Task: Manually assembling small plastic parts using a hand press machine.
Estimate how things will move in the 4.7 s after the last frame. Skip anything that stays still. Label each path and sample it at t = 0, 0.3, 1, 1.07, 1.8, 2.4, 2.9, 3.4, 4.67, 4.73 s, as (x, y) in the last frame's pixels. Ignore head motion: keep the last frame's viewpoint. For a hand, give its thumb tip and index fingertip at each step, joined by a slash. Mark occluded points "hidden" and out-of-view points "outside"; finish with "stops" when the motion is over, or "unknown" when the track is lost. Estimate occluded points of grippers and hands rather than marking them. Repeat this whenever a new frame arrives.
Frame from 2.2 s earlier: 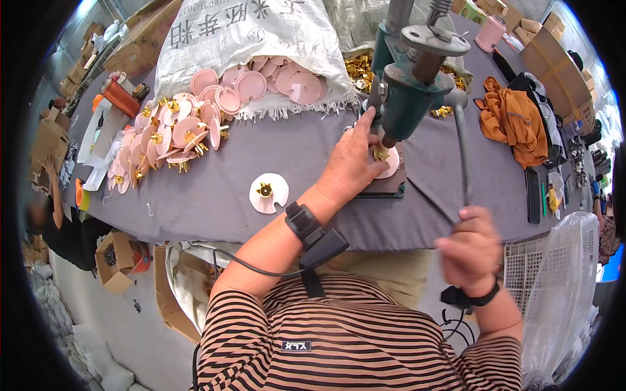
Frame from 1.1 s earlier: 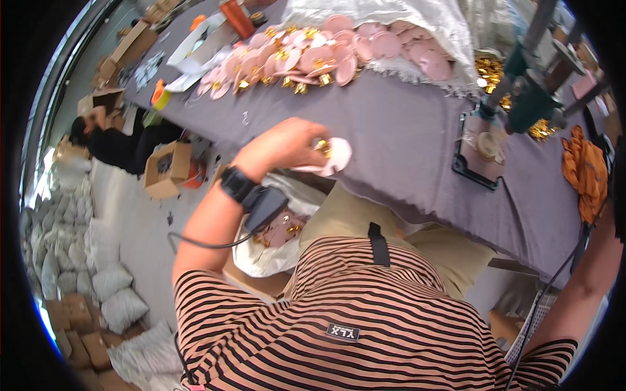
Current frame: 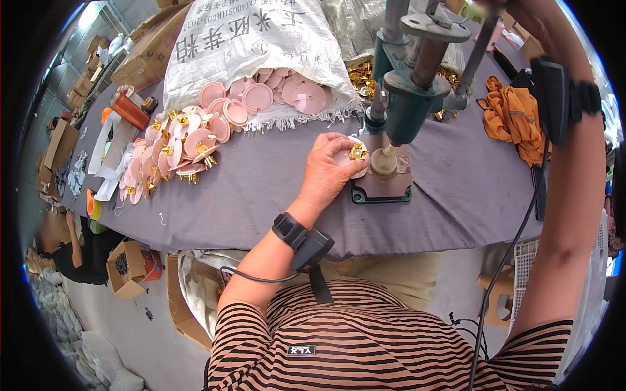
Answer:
metal press lever: (476, 57) (457, 51) (458, 151) (462, 148) (479, 55) (467, 46) (466, 68) (474, 115) (479, 56) (471, 57)
pink disc with gold fitting: (354, 156) (371, 164) (383, 164) (381, 166) (283, 197) (283, 197) (283, 197) (283, 197) hidden hidden
pink disc with gold fitting: hidden hidden hidden hidden (202, 153) (371, 163) (374, 162) (380, 160) hidden hidden
left hand: (363, 164)/(354, 147) (373, 170)/(367, 152) (390, 166)/(385, 143) (390, 166)/(387, 146) (205, 153)/(206, 142) (369, 162)/(368, 149) (380, 163)/(379, 144) (387, 158)/(379, 137) (217, 167)/(219, 162) (216, 165)/(216, 162)
right hand: outside outside (450, 235)/(448, 240) (458, 232)/(464, 237) outside outside outside (525, 125)/(524, 123) outside outside

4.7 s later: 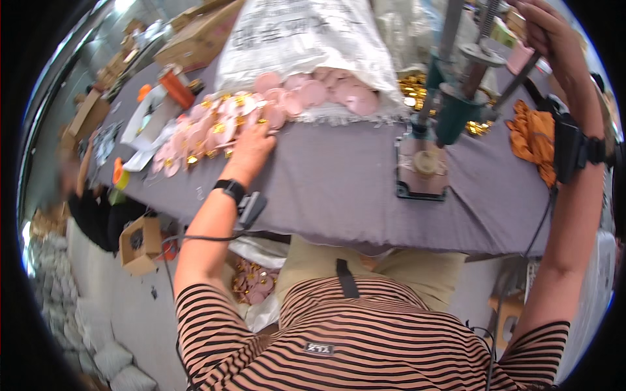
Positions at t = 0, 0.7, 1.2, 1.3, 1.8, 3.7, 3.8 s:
metal press lever: (515, 83) (511, 81) (490, 112) (508, 159) (523, 81) (503, 162) (502, 161)
pink disc with gold fitting: hidden (421, 166) (402, 162) (433, 166) (431, 160) (338, 178) (338, 178)
left hand: (272, 143)/(273, 140) (422, 166)/(418, 153) (400, 164)/(396, 149) (433, 167)/(431, 149) (431, 157)/(425, 135) (431, 169)/(431, 150) (435, 170)/(435, 149)
right hand: (526, 7)/(513, 2) outside (484, 100)/(480, 99) (494, 233)/(497, 229) (537, 5)/outside (481, 230)/(483, 234) (483, 227)/(484, 230)

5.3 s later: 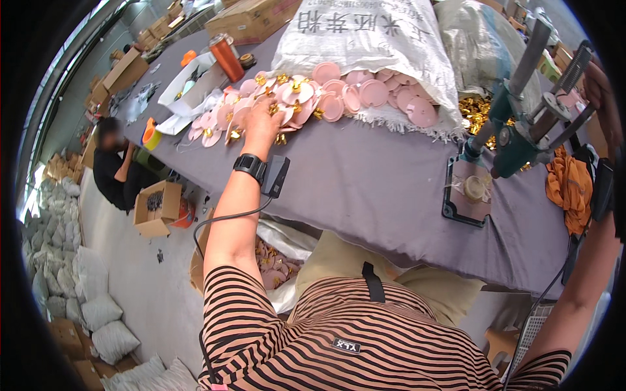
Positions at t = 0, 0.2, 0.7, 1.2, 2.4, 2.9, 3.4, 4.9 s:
metal press lever: hidden (578, 139) (565, 125) (541, 197) (570, 124) (568, 151) (564, 179) (572, 132)
pink disc with gold fitting: (278, 112) (330, 106) (487, 188) (482, 188) (379, 182) (379, 182) (379, 182) hidden
pink disc with gold fitting: hidden hidden hidden hidden (460, 180) (475, 188) (477, 191) hidden
left hand: (285, 110)/(277, 100) (325, 113)/(322, 100) (478, 188)/(483, 155) (476, 191)/(482, 152) (456, 177)/(455, 137) (474, 187)/(479, 144) (469, 191)/(470, 143) (284, 146)/(276, 135)

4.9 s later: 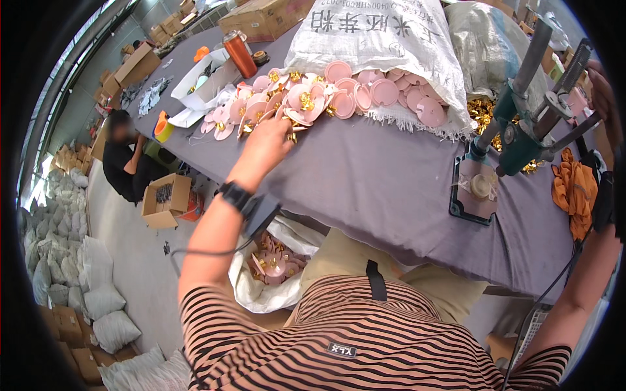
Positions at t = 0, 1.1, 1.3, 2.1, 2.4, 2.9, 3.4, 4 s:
metal press lever: (575, 133) (569, 127) (561, 180) (583, 96) (583, 99) (572, 120) (554, 197) (570, 110)
pink disc with gold fitting: hidden (487, 187) (479, 186) (393, 179) (383, 177) stops
pink disc with gold fitting: hidden hidden hidden hidden hidden (477, 186) (486, 190) (430, 188)
left hand: (296, 141)/(288, 131) (477, 190)/(479, 175) (474, 190)/(477, 172) (390, 179)/(386, 163) (309, 111)/(304, 103) (474, 186)/(480, 170) (484, 189)/(486, 169) (438, 179)/(432, 162)
right hand: (591, 67)/(580, 57) (559, 41)/(556, 44) (579, 216)/(577, 216) (568, 40)/(561, 36) (571, 40)/(562, 38) (574, 45)/(573, 48) (536, 252)/(540, 250) (568, 38)/(556, 32)

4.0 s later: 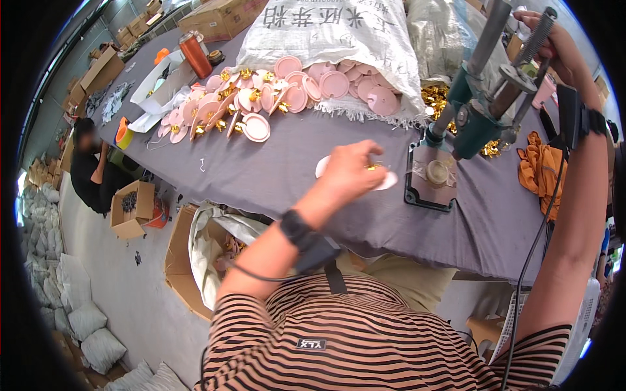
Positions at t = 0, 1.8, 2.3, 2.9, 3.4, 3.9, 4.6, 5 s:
metal press lever: (533, 90) hidden (561, 77) (525, 102) (521, 106) (513, 176) (534, 98) (533, 100)
pink disc with gold fitting: hidden hidden (261, 115) (375, 167) (426, 174) (436, 176) (367, 179) (357, 176)
pile of pink discs with gold fittings: (223, 106) (277, 102) (284, 101) stops
left hand: (389, 168)/(382, 151) (192, 115)/(184, 115) (264, 109)/(255, 106) (366, 161)/(376, 153) (427, 179)/(428, 162) (435, 181)/(434, 156) (371, 181)/(371, 162) (353, 122)/(354, 118)

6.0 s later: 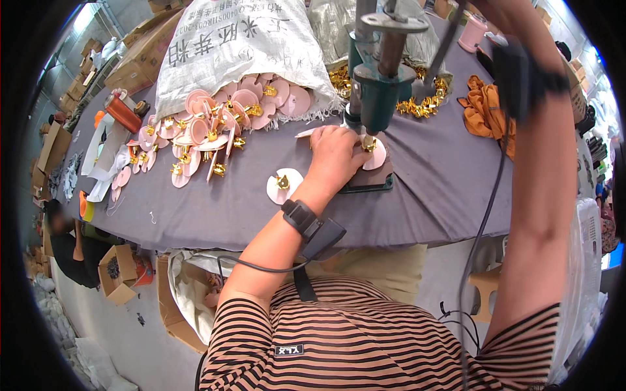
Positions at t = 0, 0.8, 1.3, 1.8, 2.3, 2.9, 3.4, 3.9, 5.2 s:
metal press lever: (445, 47) (440, 43) (442, 45) (441, 44) (441, 42) (459, 70) (453, 83) (452, 46) (436, 51)
pink disc with gold fitting: (285, 186) (285, 186) (250, 223) hidden hidden hidden hidden hidden hidden
pink disc with gold fitting: (372, 152) (350, 160) (269, 209) hidden hidden hidden hidden hidden hidden
pink disc with gold fitting: (308, 133) (308, 133) (308, 133) (308, 133) (320, 134) (372, 154) (366, 154) (278, 193) (278, 193)
left hand: (368, 154)/(360, 143) (351, 156)/(336, 137) (261, 212)/(259, 201) (232, 185)/(233, 175) (326, 142)/(323, 127) (361, 156)/(359, 142) (365, 153)/(361, 132) (234, 171)/(235, 156) (363, 154)/(363, 137)

